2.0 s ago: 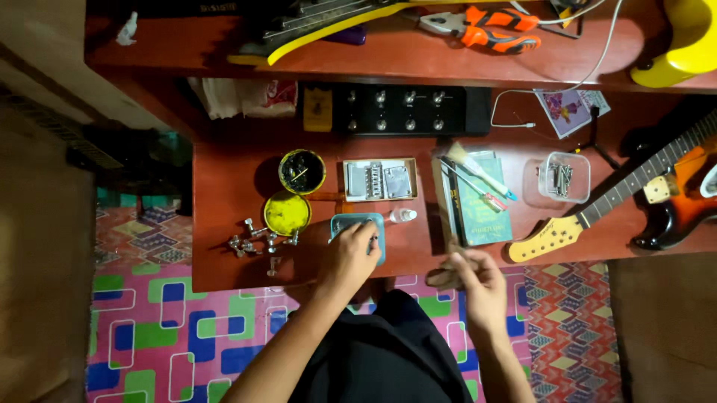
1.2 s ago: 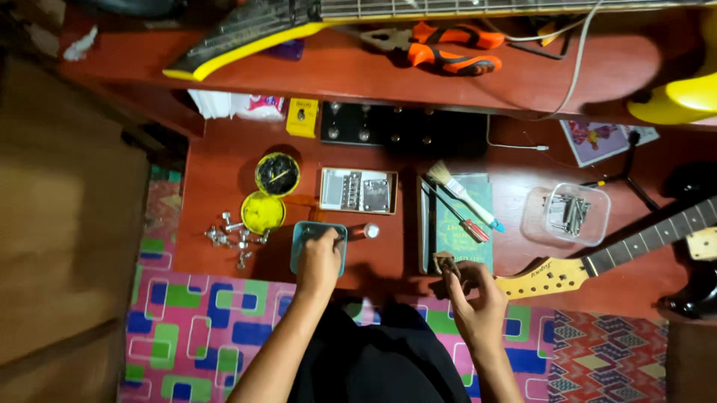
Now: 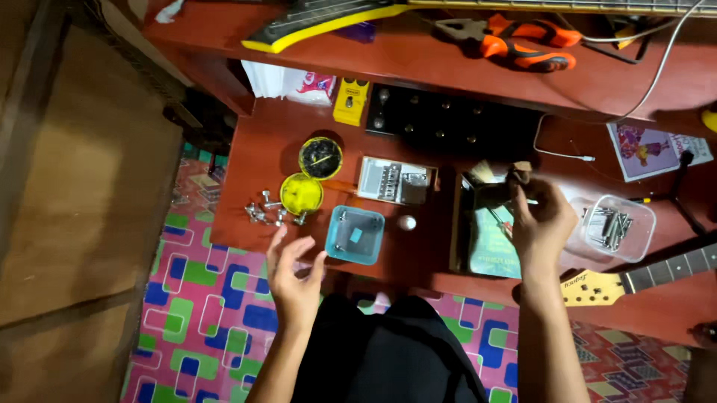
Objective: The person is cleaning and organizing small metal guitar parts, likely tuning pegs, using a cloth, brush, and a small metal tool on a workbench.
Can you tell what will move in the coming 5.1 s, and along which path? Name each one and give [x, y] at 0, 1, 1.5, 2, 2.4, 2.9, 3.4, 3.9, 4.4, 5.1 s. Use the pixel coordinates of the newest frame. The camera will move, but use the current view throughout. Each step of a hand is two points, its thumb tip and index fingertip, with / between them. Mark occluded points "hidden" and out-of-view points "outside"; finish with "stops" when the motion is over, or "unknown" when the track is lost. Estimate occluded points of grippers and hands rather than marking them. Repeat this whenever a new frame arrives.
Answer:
brown cloth: [520, 176] [532, 200] stops
white-handled paintbrush: [493, 181] [493, 181] [493, 181] [493, 181] [493, 181] [493, 181] [501, 198] [509, 276] [568, 285] [547, 279]
small metal guitar part: hidden hidden hidden hidden [338, 253] [380, 261] [453, 256] [477, 250] [508, 262] [497, 263]
left hand: [319, 255]/[309, 242] [315, 260]/[315, 246] [316, 256]/[314, 247] [312, 258]/[310, 253] [325, 269]/[334, 248] [374, 260]/[385, 256] [447, 257]/[452, 246] [474, 255]/[472, 242] [507, 266]/[503, 255] [494, 270]/[490, 256]
right hand: [517, 189]/[524, 183] [358, 242]/[357, 247] [344, 250]/[353, 250] [348, 249]/[351, 253] [330, 259]/[333, 260] [425, 258]/[421, 253] [522, 232]/[533, 219] [552, 304]/[545, 293] [597, 329]/[583, 305] [572, 326]/[562, 289]

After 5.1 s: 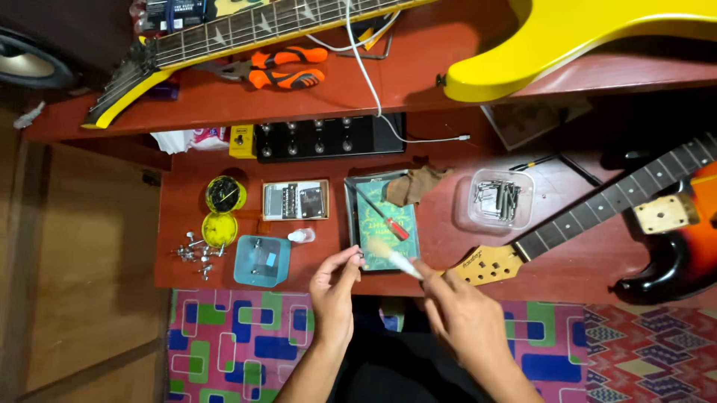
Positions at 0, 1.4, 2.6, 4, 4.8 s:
white-handled paintbrush: [397, 259] [323, 286] [368, 240] [365, 281] [376, 193]
small metal guitar part: [361, 252] [306, 311] [383, 253] [358, 253] [345, 257]
left hand: [356, 259]/[355, 246] [304, 311]/[312, 305] [376, 248]/[382, 231] [354, 260]/[358, 250] [343, 264]/[343, 259]
right hand: [425, 299]/[410, 266] [309, 321]/[309, 312] [392, 242]/[391, 238] [379, 304]/[378, 274] [388, 218]/[386, 193]

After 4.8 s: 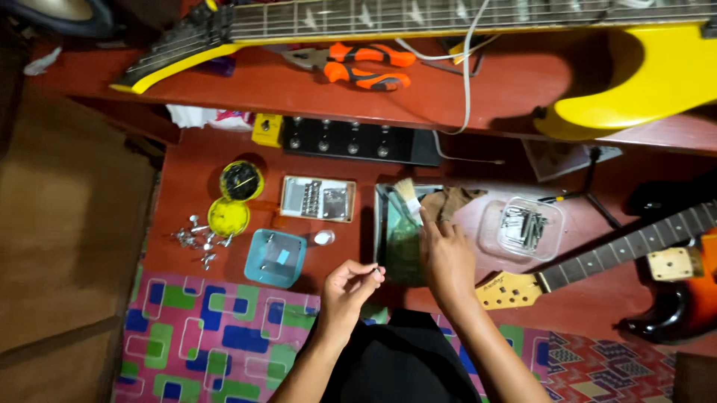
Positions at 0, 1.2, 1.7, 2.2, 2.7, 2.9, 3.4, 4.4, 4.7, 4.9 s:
small white dropper bottle: [324, 237] [325, 236] [359, 258] [399, 295] [410, 302] [412, 303] [413, 307] [345, 250] [333, 239] [333, 239]
small metal guitar part: [379, 269] [405, 268] [412, 271] [416, 288] [429, 294] [431, 296] [435, 310] [451, 261] [467, 272] [474, 277]
left hand: [377, 276]/[375, 271] [330, 240]/[323, 227] [349, 267]/[359, 236] [392, 304]/[403, 281] [416, 306]/[431, 284] [420, 309]/[434, 287] [424, 314]/[438, 299] [351, 254]/[347, 240] [460, 202]/[446, 183] [452, 200]/[451, 200]
right hand: [425, 235]/[425, 208] [408, 275]/[414, 267] [413, 282]/[417, 271] [415, 305]/[421, 294] [426, 306]/[436, 295] [427, 311]/[434, 303] [432, 318]/[439, 318] [453, 268]/[457, 262] [466, 281]/[471, 275] [473, 283]/[477, 278]

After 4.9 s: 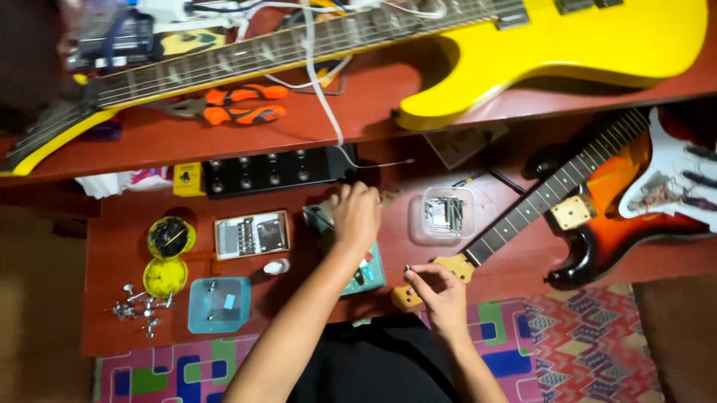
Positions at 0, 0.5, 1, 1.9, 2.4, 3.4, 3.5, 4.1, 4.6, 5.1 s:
brown cloth: [385, 198] [399, 268] [369, 320] [238, 357] [234, 377] [332, 291] [338, 307] [364, 296] [377, 263] [375, 266]
small metal guitar part: [408, 269] [402, 261] [367, 306] [239, 366] [234, 374] [328, 304] [338, 300] [366, 287] [375, 271] [369, 268]
left hand: [377, 204]/[376, 203] [395, 258]/[397, 259] [362, 308]/[363, 303] [221, 374]/[221, 368] [222, 378]/[223, 372] [328, 312]/[328, 300] [336, 308]/[338, 298] [359, 288]/[365, 283] [370, 273]/[376, 268] [362, 270]/[368, 260]
right hand: [408, 274]/[412, 269] [405, 269]/[408, 263] [373, 314]/[369, 308] [251, 376]/[253, 373] [239, 379]/[247, 373] [336, 309]/[330, 299] [341, 312]/[331, 301] [372, 296]/[370, 284] [380, 281]/[380, 275] [368, 276]/[372, 266]

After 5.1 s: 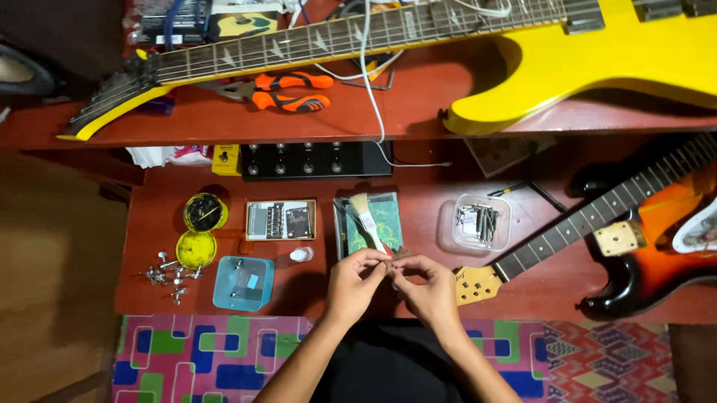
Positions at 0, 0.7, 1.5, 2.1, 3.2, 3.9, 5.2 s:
brown cloth: [397, 263] [376, 256] [376, 256] [376, 256] [376, 256] [376, 256] [398, 272]
small metal guitar part: [391, 264] [373, 275] [221, 286] hidden hidden hidden hidden
small metal guitar part: hidden hidden hidden hidden hidden [226, 317] [375, 279]
left hand: [384, 265]/[391, 256] [358, 271]/[358, 257] [200, 287]/[209, 281] [215, 292]/[208, 291] [220, 292]/[219, 291] [220, 324]/[229, 312] [373, 285]/[373, 281]
right hand: [389, 272]/[394, 263] [375, 285]/[374, 283] [224, 295]/[226, 288] [268, 279]/[269, 280] [250, 267]/[250, 272] [222, 320]/[228, 317] [413, 266]/[408, 281]

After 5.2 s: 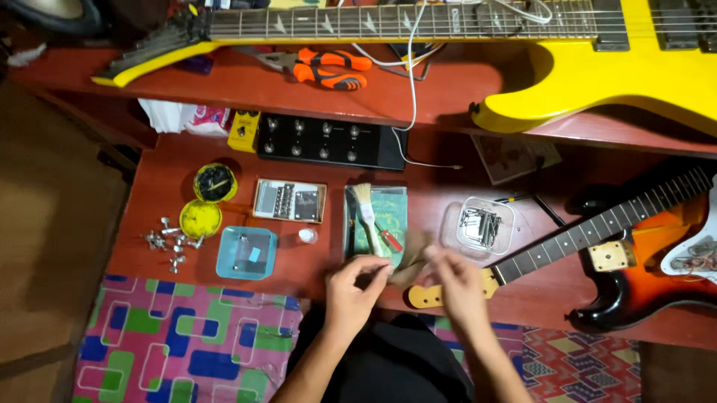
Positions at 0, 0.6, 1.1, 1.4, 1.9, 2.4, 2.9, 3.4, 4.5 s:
brown cloth: [412, 260] [431, 228] [431, 228] [431, 228] [431, 228] [431, 228] [431, 228] [431, 228] [411, 251]
white-handled paintbrush: [367, 216] [369, 228] [372, 279] [465, 236] [414, 236] [408, 229] [400, 278] [402, 218] [388, 201]
small metal guitar part: [390, 264] [345, 252] [364, 247] [382, 257] [392, 268] [387, 275] [371, 259] [347, 266] [416, 271]
left hand: [387, 269]/[387, 265] [340, 254]/[344, 251] [357, 248]/[360, 244] [378, 257]/[381, 254] [388, 272]/[390, 264] [385, 281]/[387, 272] [371, 269]/[367, 264] [345, 271]/[341, 267] [410, 270]/[407, 267]
right hand: [428, 255]/[420, 271] [379, 264]/[389, 250] [412, 304]/[401, 302] [451, 274]/[440, 267] [396, 274]/[396, 270] [394, 269]/[394, 279] [426, 310]/[420, 302] [421, 254]/[413, 230] [426, 283]/[414, 270]

